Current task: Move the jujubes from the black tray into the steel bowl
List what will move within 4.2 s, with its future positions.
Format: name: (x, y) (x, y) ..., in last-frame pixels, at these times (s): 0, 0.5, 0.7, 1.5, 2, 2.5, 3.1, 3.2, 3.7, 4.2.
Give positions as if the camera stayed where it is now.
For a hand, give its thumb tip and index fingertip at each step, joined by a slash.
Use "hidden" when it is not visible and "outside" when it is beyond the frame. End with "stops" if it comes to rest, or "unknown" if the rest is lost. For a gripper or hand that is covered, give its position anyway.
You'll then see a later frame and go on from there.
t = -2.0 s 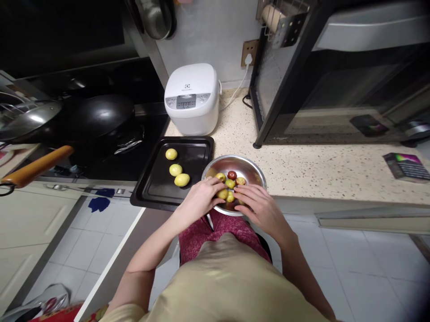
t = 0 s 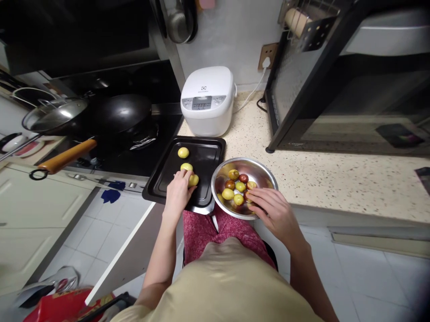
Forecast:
large yellow oval fruit: (193, 180) (222, 177) (240, 180) stops
large yellow oval fruit: (187, 167) (187, 167) (187, 167) (187, 167) (188, 168) (187, 168) (238, 192) (242, 193) (249, 192) (254, 191)
left hand: (193, 186)/(195, 177) (223, 183)/(224, 173) (238, 186)/(243, 175) (241, 186)/(247, 171) (196, 173)/(195, 160) (189, 175)/(191, 164) (244, 202)/(245, 185) (248, 204)/(248, 187) (242, 200)/(241, 184) (238, 201)/(243, 189)
right hand: (249, 205)/(244, 196) (249, 205)/(242, 195) (251, 205)/(245, 196) (249, 204)/(243, 196) (247, 203)/(242, 195) (247, 203)/(243, 195) (248, 201)/(242, 188) (249, 202)/(243, 188) (251, 199)/(250, 185) (253, 198)/(254, 183)

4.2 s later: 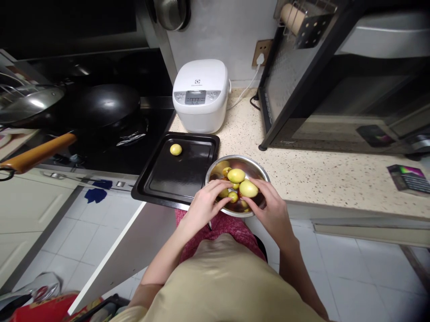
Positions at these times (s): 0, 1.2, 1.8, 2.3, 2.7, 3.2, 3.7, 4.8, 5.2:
large yellow oval fruit: (175, 149) (177, 150) (178, 152) (223, 185) (226, 187) (225, 184) stops
left hand: (232, 199)/(237, 187) (180, 158)/(181, 144) (181, 159)/(181, 148) (227, 194)/(226, 179) (230, 196)/(228, 180) (228, 195)/(227, 177) (226, 194)/(226, 178) stops

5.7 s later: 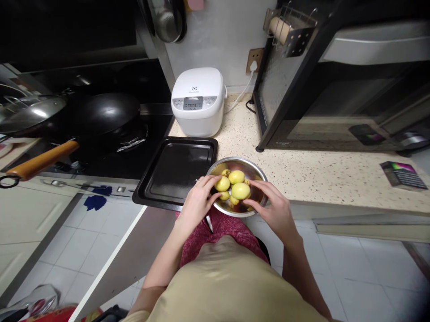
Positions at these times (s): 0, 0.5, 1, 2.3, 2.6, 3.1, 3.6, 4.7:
large yellow oval fruit: (236, 177) (236, 177) (236, 177) (236, 177) (242, 170) (242, 170) (236, 175) (233, 176)
left hand: (221, 193)/(225, 178) (228, 192)/(232, 178) (229, 194)/(238, 184) (225, 193)/(232, 177) (223, 195)/(230, 178) (228, 202)/(237, 189) (228, 203)/(237, 193) (221, 193)/(228, 177)
right hand: (245, 198)/(247, 183) (241, 199)/(241, 182) (245, 199)/(245, 183) (242, 198)/(243, 182) (254, 173)/(242, 165) (243, 176)/(237, 170) (240, 180)/(232, 171) (264, 173)/(258, 170)

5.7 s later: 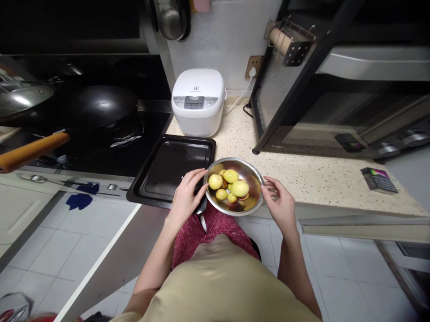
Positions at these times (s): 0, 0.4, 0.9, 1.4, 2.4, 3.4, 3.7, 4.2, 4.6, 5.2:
steel bowl: (234, 187) (235, 185) (210, 162) (187, 161) (191, 153) (204, 146) (227, 148) (238, 180) (236, 181) (235, 181)
large yellow oval fruit: (230, 176) (230, 175) (202, 157) hidden hidden hidden hidden (175, 175) stops
large yellow oval fruit: (239, 188) (240, 187) (208, 167) (177, 165) (179, 170) (184, 176) stops
large yellow oval fruit: (215, 182) (215, 181) (190, 170) hidden hidden hidden hidden (175, 185) (175, 187) (171, 189)
small yellow jujube: (232, 198) (233, 197) (213, 174) hidden hidden (197, 170) stops
dark red jujube: hidden hidden hidden hidden (180, 155) (168, 155) stops
pale yellow jujube: (221, 194) (222, 194) (202, 175) (182, 180) hidden (178, 161) stops
red speckled jujube: hidden hidden (218, 154) (192, 155) (190, 151) hidden hidden (187, 166) stops
left hand: (207, 184)/(210, 172) (200, 182)/(202, 168) (208, 185)/(194, 157) (196, 180)/(177, 157) (194, 178)/(175, 159) (193, 181)/(178, 162) (192, 180)/(180, 162) (186, 181)/(177, 166) (186, 182)/(180, 165) (202, 169)/(208, 161)
right hand: (262, 186)/(263, 180) (252, 190)/(253, 193) (231, 157)/(228, 162) (204, 150)/(198, 145) (204, 141)/(199, 130) (214, 132)/(210, 121) (247, 141)/(244, 130) (257, 174)/(254, 168) (252, 177)/(251, 173) (264, 179)/(262, 172)

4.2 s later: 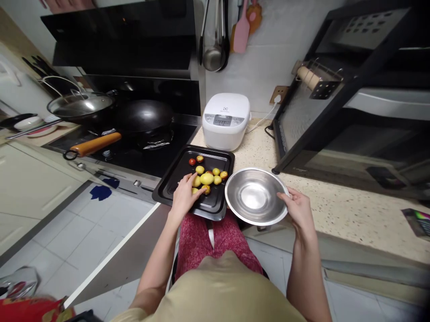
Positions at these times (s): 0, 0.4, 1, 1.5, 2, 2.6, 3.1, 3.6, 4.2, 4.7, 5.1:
brown and yellow jujube: (224, 174) (224, 174) (223, 175) (219, 171) (237, 200) (255, 190) stops
mottled yellow-brown jujube: (206, 190) (206, 190) (206, 190) (206, 190) (206, 190) (206, 190) (206, 190) (206, 190) (212, 198) (230, 194) (250, 201)
left hand: (204, 188)/(198, 173) (205, 189)/(202, 173) (221, 180)/(227, 173) (221, 176)/(223, 171) (243, 206)/(239, 194) (245, 213)/(248, 200) (243, 212)/(246, 201) (203, 198)/(206, 190) (205, 203)/(213, 202) (231, 202)/(233, 191) (243, 207)/(250, 198)
right hand: (276, 194)/(273, 187) (271, 196)/(269, 192) (285, 199)/(283, 192) (266, 209)/(258, 203) (248, 209)/(244, 192) (254, 193)/(252, 188) (252, 194)/(252, 188) (254, 193)/(251, 185) (258, 195)/(253, 190) (245, 203)/(240, 197) (244, 205)/(242, 196)

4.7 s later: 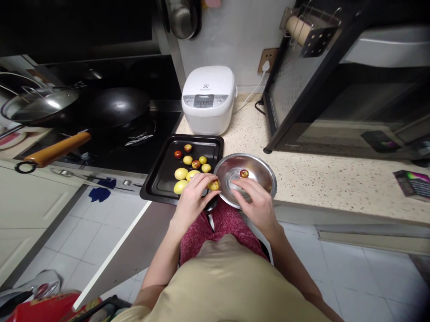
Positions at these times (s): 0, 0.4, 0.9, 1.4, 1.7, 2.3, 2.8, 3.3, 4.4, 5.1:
mottled yellow-brown jujube: (214, 185) (236, 188) (251, 183) stops
small yellow jujube: (206, 168) (206, 168) (206, 168) (206, 168) (206, 168) (206, 165) (214, 165) (236, 178) stops
small yellow-green jujube: (203, 160) (203, 160) (203, 160) (203, 160) (203, 160) (203, 160) (203, 160) (203, 160) hidden (215, 159)
left hand: (220, 191)/(220, 180) (233, 195)/(239, 184) (235, 195)/(239, 189) (236, 197)/(238, 192) (223, 185)/(227, 179) (204, 171)/(211, 167) (215, 171)/(217, 164) (235, 183)/(235, 177) (204, 163)/(206, 159) (216, 164)/(218, 157)
right hand: (234, 190)/(229, 184) (234, 192)/(232, 183) (252, 186)/(249, 180) (251, 185)/(248, 178) (250, 182)/(249, 178) (251, 182)/(250, 180) (252, 182)/(250, 181) (254, 187)/(251, 185) stops

